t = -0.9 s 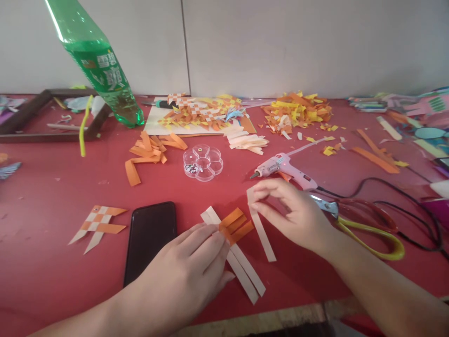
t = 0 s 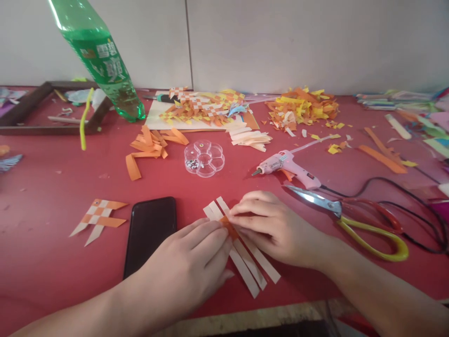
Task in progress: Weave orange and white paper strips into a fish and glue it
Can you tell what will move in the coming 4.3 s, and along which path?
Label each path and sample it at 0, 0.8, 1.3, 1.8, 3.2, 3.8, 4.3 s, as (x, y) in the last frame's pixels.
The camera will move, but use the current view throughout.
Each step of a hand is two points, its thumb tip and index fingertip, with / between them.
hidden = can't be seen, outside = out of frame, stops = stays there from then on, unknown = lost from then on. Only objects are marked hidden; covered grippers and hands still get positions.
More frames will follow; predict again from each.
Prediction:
left hand: (233, 265)/(232, 246) (230, 263)/(232, 243) (233, 277)/(232, 239) (237, 305)/(234, 236) (241, 313)/(232, 237) (238, 313)/(234, 235) (237, 311)/(235, 239)
right hand: (242, 229)/(227, 223) (247, 234)/(226, 225) (247, 234)/(226, 226) (245, 230)/(227, 228) (248, 229)/(231, 232) stops

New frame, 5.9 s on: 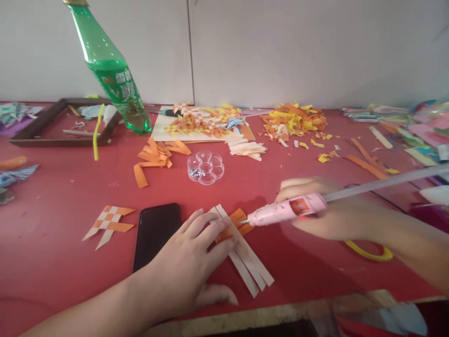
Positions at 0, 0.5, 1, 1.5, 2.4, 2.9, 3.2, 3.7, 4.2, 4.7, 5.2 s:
white paper strip: (245, 244) (246, 245) (245, 245) (245, 246) (245, 246) (245, 245) (244, 245) (245, 244) (258, 265) (252, 256) (251, 249)
pink hot glue gun: (289, 209) (270, 212) (266, 213) (265, 214) (262, 213) (270, 178) (273, 164) stops
left hand: (239, 303)/(237, 242) (240, 307)/(236, 242) (240, 306)/(237, 241) (239, 305)/(237, 240) (240, 308)/(238, 240) (239, 306)/(236, 241) (239, 308)/(236, 240) (239, 304)/(241, 244) (238, 314)/(232, 255) (240, 321)/(239, 246) (239, 312)/(235, 231)
right hand: (294, 211)/(295, 218) (281, 212)/(288, 215) (279, 211)/(290, 214) stops

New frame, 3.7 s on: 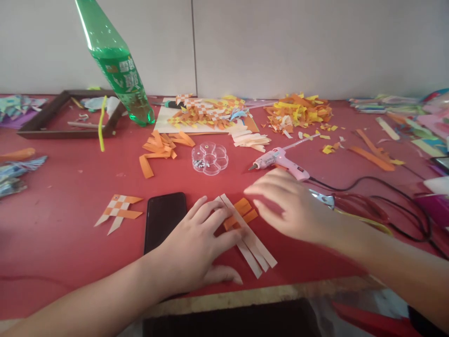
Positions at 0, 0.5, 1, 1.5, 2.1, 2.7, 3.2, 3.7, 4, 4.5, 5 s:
orange and white paper weave: (235, 221) (235, 221) (235, 222) (239, 221) (238, 219) (238, 220) (238, 220) (240, 220) (236, 218) (234, 220) (244, 207)
white paper strip: (249, 230) (262, 249) (256, 241) (255, 234) (256, 238) (256, 238) (256, 238) (258, 238) (253, 238) (252, 235) (266, 223)
left hand: (244, 283)/(245, 230) (243, 291)/(237, 241) (245, 298)/(244, 233) (244, 290)/(239, 219) (244, 291)/(241, 218) (242, 288)/(240, 221) (243, 282)/(241, 220) (253, 269)/(238, 221) (225, 203)/(236, 205) (221, 182)/(218, 193) (229, 195)/(227, 194)
right hand: (261, 198)/(248, 194) (237, 224)/(229, 215) (246, 208)/(249, 213) (250, 206)/(254, 212) (251, 206)/(253, 212) (252, 206)/(258, 211) (250, 206)/(255, 215) (252, 207)/(253, 215) (255, 203)/(249, 205) (261, 229)/(240, 226) (257, 200)/(250, 201)

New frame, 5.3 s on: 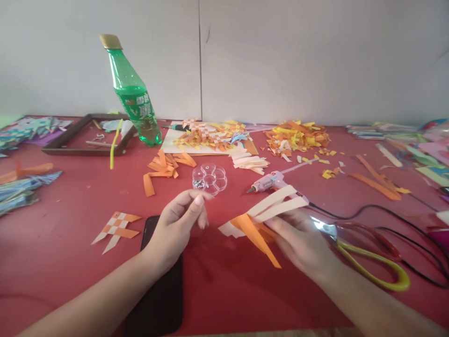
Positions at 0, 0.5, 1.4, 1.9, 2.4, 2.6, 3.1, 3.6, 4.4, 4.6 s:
orange and white paper weave: (250, 227) (250, 226) (248, 237) (239, 244) (236, 262) (234, 253) (233, 233) (235, 240) (232, 245) (231, 247)
left hand: (203, 198)/(210, 201) (210, 207)/(204, 221) (209, 198)/(209, 207) (238, 239)/(230, 236) (237, 255)/(237, 262) (238, 246)/(239, 242) (229, 228)/(223, 224) (230, 233)/(228, 216) (233, 242)/(232, 223) (233, 245)/(232, 238)
right hand: (262, 214)/(256, 213) (261, 211)/(255, 206) (255, 220)/(248, 214) (245, 230)/(243, 232) (254, 245)/(257, 222) (246, 246)/(246, 248) (248, 236)/(248, 232) (259, 236)/(256, 231) (254, 241)/(246, 241) (250, 250)/(242, 241)

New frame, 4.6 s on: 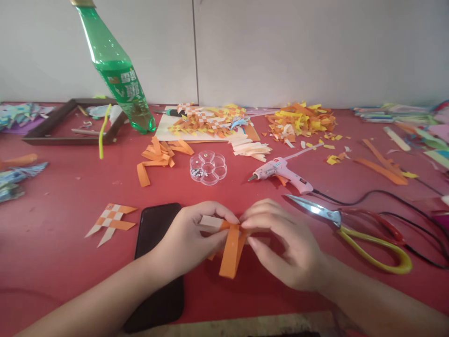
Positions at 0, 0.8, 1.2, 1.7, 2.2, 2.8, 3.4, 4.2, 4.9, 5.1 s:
orange and white paper weave: (232, 237) (237, 237) (233, 226) (232, 229) (233, 238) (237, 235) (239, 236) (247, 224) (245, 228) (241, 232)
left hand: (234, 235)/(233, 228) (244, 231)/(235, 212) (235, 218)/(224, 198) (239, 224)/(230, 223) (240, 224)/(236, 214) (238, 220)/(227, 219) (238, 225)/(229, 223) (223, 223)/(238, 224) (231, 226)/(235, 227) (235, 225)/(232, 226)
right hand: (253, 240)/(244, 231) (255, 226)/(254, 225) (249, 227)/(257, 224) (252, 242)/(244, 244) (245, 233)/(245, 231) (251, 224)/(247, 226) (250, 226)/(250, 232) (257, 220)/(256, 223) (259, 223)/(255, 227) (259, 219)/(255, 223)

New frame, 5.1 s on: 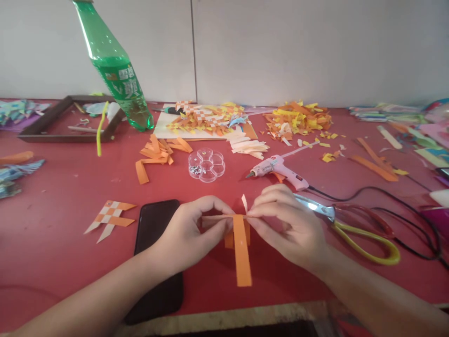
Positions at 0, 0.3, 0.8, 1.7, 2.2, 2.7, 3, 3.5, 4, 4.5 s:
orange and white paper weave: (239, 227) (229, 207) (229, 199) (226, 197) (230, 211) (228, 201) (220, 182) (220, 184) stops
pink hot glue gun: (275, 165) (275, 165) (306, 137) (278, 179) (282, 180) (287, 178) (284, 196) (265, 209) (264, 213) (268, 214)
left hand: (233, 219)/(230, 221) (219, 194)/(219, 199) (216, 191)/(217, 193) (223, 197)/(208, 201) (233, 216)/(229, 190) (224, 197)/(223, 190) (216, 189)/(210, 188) (217, 191)/(218, 188) (220, 193)/(218, 187) (215, 198)/(219, 187)
right hand: (256, 213)/(252, 217) (293, 172)/(293, 167) (300, 162)/(306, 151) (267, 214)/(254, 206) (276, 217)/(255, 192) (280, 206)/(259, 187) (262, 212)/(250, 215) (252, 219)/(246, 214) (256, 219)/(259, 226) (260, 217)/(273, 231)

